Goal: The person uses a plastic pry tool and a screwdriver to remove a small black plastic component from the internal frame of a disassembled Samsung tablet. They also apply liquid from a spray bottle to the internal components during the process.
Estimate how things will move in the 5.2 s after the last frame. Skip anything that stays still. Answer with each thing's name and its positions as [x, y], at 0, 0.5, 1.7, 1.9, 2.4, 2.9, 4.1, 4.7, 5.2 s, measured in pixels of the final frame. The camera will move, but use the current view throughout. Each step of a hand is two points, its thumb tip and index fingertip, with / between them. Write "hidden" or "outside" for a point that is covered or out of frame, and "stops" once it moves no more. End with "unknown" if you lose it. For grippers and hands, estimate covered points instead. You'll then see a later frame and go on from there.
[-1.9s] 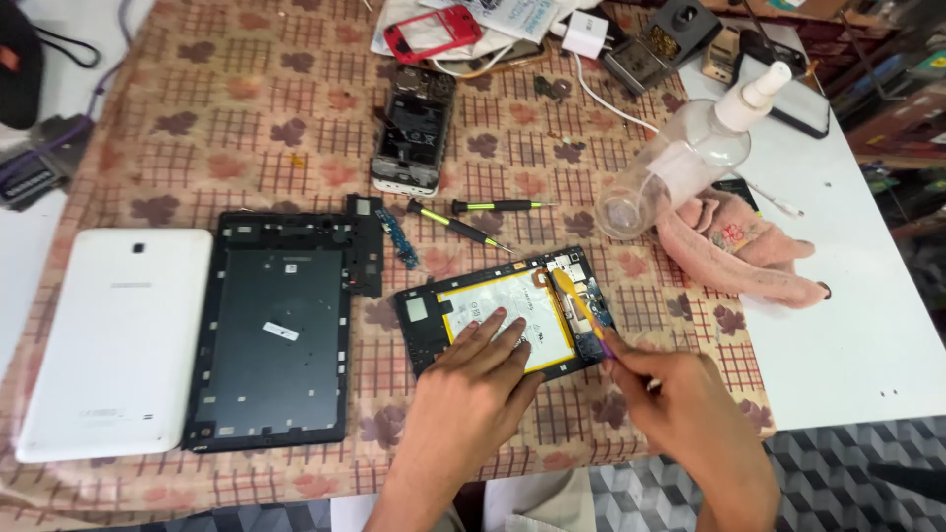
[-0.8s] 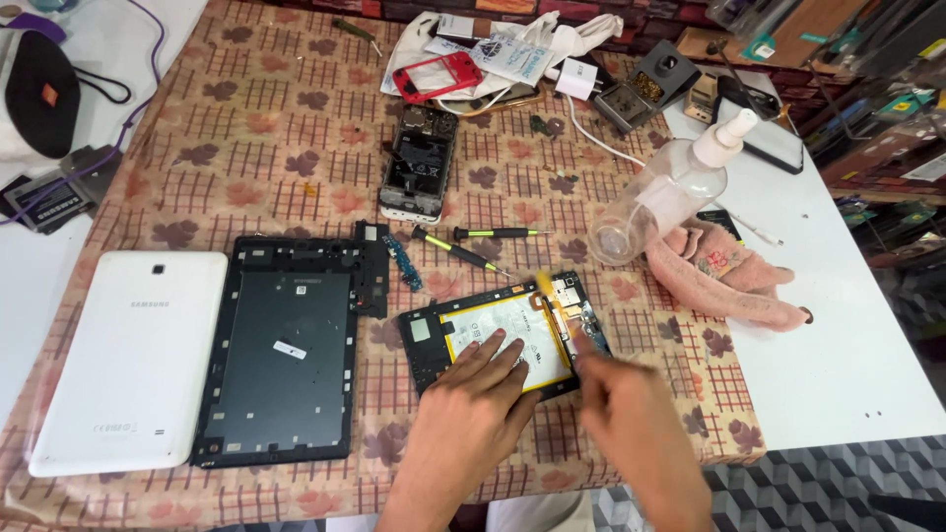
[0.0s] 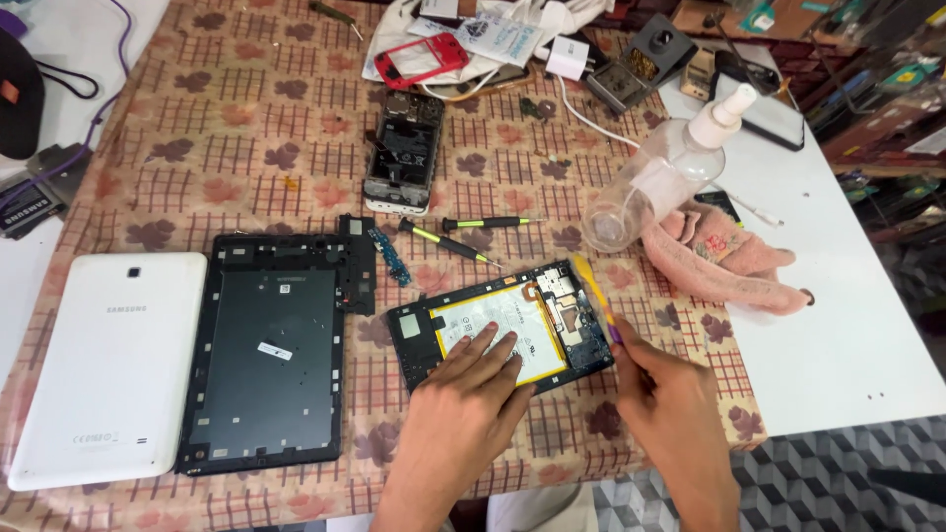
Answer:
yellow and purple toothbrush: [612, 328] [608, 315] [584, 308] [599, 342] [577, 330] [578, 337] [608, 404] [632, 425] [627, 470]
right hand: [625, 358]/[623, 323] [622, 353]/[615, 329] [611, 365]/[606, 350] [609, 368]/[605, 338] [589, 356]/[585, 328] [593, 362]/[586, 334] [629, 437]/[623, 413] [655, 466]/[647, 435] [622, 503]/[610, 465]

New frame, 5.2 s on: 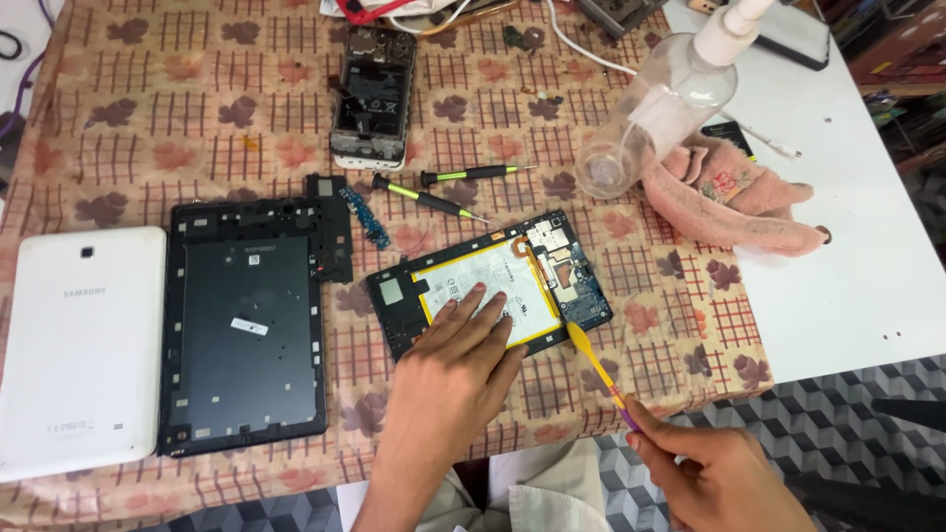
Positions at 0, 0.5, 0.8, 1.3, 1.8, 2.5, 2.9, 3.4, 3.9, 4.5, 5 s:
yellow and purple toothbrush: [627, 415] [625, 383] [632, 380] [640, 376] [639, 371] [644, 349] [623, 358] [621, 380] [639, 362] [623, 374] [602, 346]
left hand: [517, 353]/[505, 327] [517, 353]/[502, 329] [519, 354]/[504, 330] [518, 352]/[505, 328] [518, 355]/[503, 333] [601, 375]/[570, 315] [590, 376]/[571, 317] [578, 371]/[564, 336] [560, 354]/[547, 291] [542, 348]/[541, 286] [541, 347]/[537, 284]
right hand: [621, 447]/[609, 411] [635, 416]/[624, 378] [639, 410]/[622, 376] [641, 406]/[632, 387] [657, 402]/[647, 379] [652, 381]/[644, 346] [626, 399]/[620, 364] [625, 411]/[620, 368] [651, 394]/[645, 363] [633, 401]/[625, 366] [610, 377]/[610, 345]

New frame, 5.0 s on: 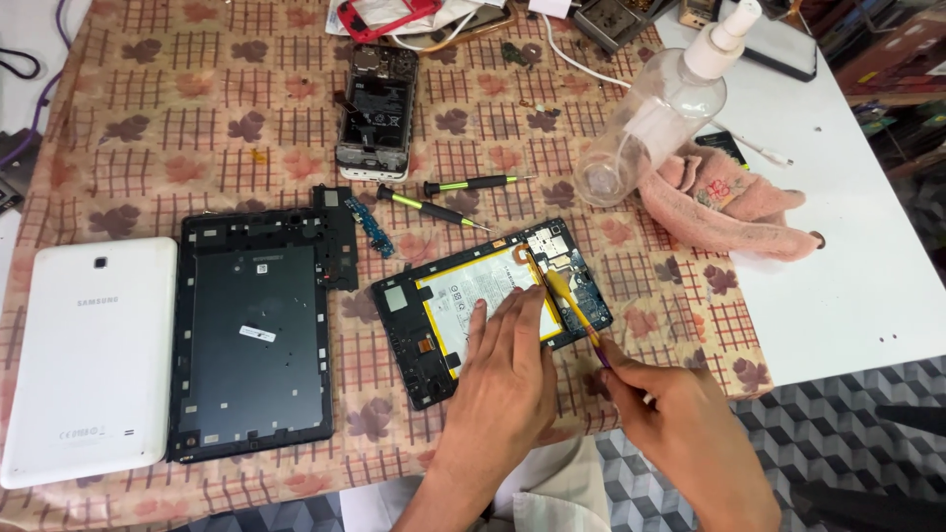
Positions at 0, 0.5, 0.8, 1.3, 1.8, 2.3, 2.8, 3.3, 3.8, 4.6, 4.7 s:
yellow and purple toothbrush: [600, 352] [644, 401] [663, 400] [637, 334] [638, 275] [605, 259] [629, 245] [633, 273] [656, 325] [553, 290] [587, 260]
left hand: [539, 353]/[534, 291] [564, 371]/[565, 310] [597, 389]/[579, 322] [603, 386]/[573, 315] [598, 381]/[578, 315] [594, 382]/[576, 317] [591, 377]/[572, 316] [585, 379]/[568, 319] [494, 391]/[424, 305] [440, 430]/[350, 307] [438, 431]/[353, 310]
right hand: [608, 383]/[609, 351] [646, 427]/[645, 384] [660, 427]/[659, 384] [643, 354]/[641, 319] [650, 298]/[640, 292] [643, 277]/[624, 256] [653, 267]/[630, 255] [656, 292]/[641, 264] [660, 349]/[644, 316] [574, 313]/[569, 298] [600, 284]/[597, 273]

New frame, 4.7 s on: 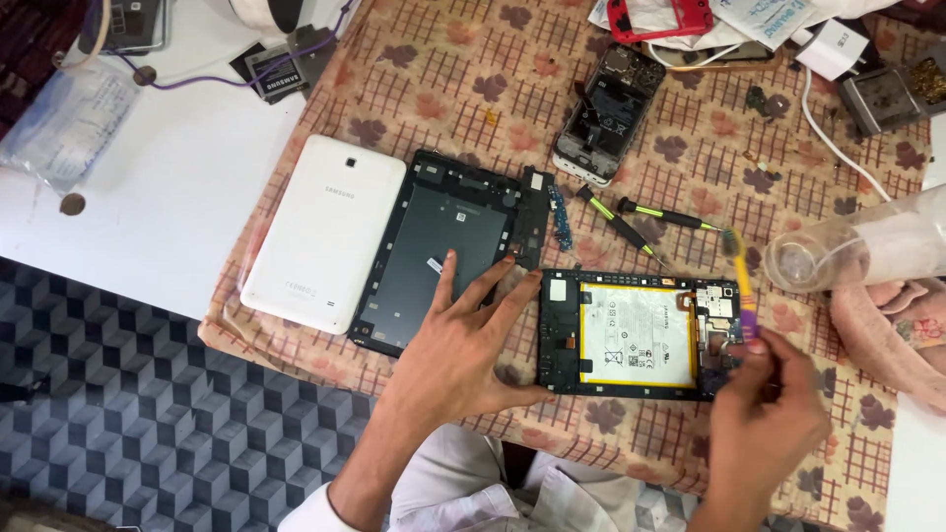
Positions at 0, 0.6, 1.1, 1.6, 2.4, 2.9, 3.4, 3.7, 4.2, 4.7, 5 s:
clear spray bottle: [882, 245] [930, 246] [638, 483] [564, 484] [627, 451] [619, 441] [625, 466] [629, 471] [620, 465] [599, 494] [587, 500]
left hand: [552, 401]/[527, 273] [554, 409]/[531, 280] [551, 366]/[515, 268] [496, 318]/[472, 265] [559, 390]/[552, 347] [557, 396]/[576, 345] [581, 416]/[586, 352] [582, 411]/[586, 350] [573, 409]/[585, 353] [542, 396]/[578, 354] [532, 369]/[585, 349]
right hand: [755, 349]/[756, 337] [874, 266]/outside [662, 515]/[747, 335] [513, 449]/[546, 338] [592, 397]/[607, 311] [594, 393]/[636, 301] [579, 412]/[603, 318] [580, 411]/[601, 314] [576, 415]/[595, 322] [581, 441]/[640, 346] [564, 451]/[604, 369]

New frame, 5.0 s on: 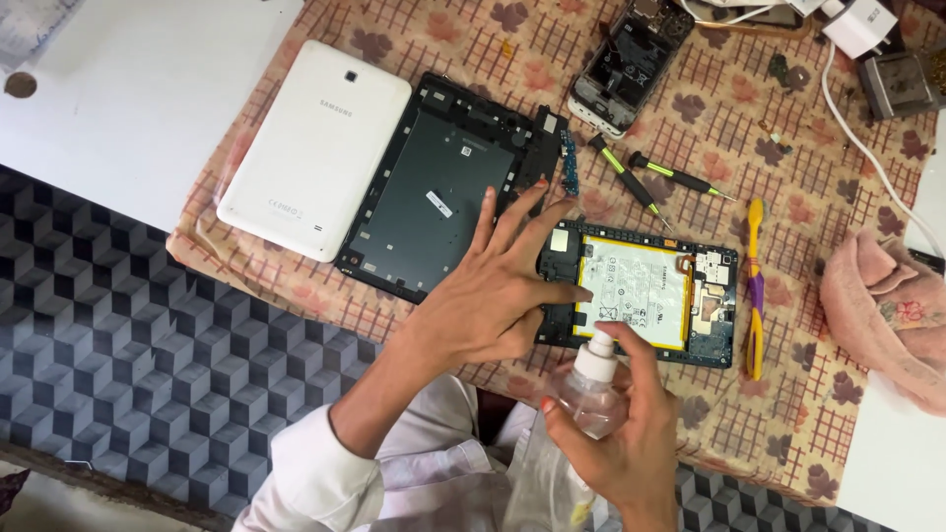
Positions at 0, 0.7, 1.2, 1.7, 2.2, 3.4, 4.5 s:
yellow and purple toothbrush: [755, 290] [755, 290] [755, 290] [755, 290] [755, 290] [755, 290] [773, 281]
clear spray bottle: [569, 448] [576, 454] [571, 446] [592, 471] [596, 445] [916, 190] [879, 199]
left hand: [528, 316]/[584, 300] [522, 317]/[582, 296] [523, 326]/[577, 299] [526, 326]/[577, 296] [527, 328]/[581, 296] [570, 325]/[574, 263] [557, 358]/[533, 209]
right hand: [552, 400]/[600, 322] [540, 409]/[589, 331] [560, 414]/[609, 321] [597, 454]/[621, 349] [561, 392]/[615, 334] outside [779, 295]/[787, 287]

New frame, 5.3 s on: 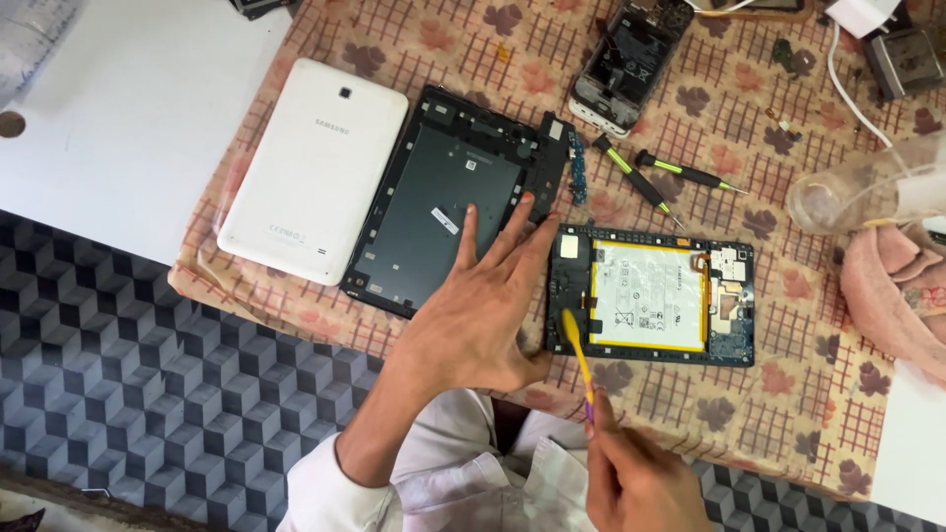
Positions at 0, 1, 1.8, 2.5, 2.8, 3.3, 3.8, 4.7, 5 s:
yellow and purple toothbrush: [590, 408] [581, 387] [608, 390] [667, 377] [661, 357] [658, 350] [647, 339] [619, 363] [603, 416]
left hand: [539, 363]/[540, 216] [537, 362]/[540, 216] [543, 364]/[543, 224] [524, 339]/[550, 219] [525, 336]/[548, 220] [519, 335]/[549, 216] [535, 349]/[546, 217] stops
right hand: [588, 415]/[591, 370] [582, 410]/[584, 364] [615, 433]/[618, 392] [687, 391]/[663, 366] [689, 369]/[672, 348] [675, 362]/[662, 341] [674, 356]/[657, 337] [640, 398]/[626, 376] [604, 433]/[604, 407]

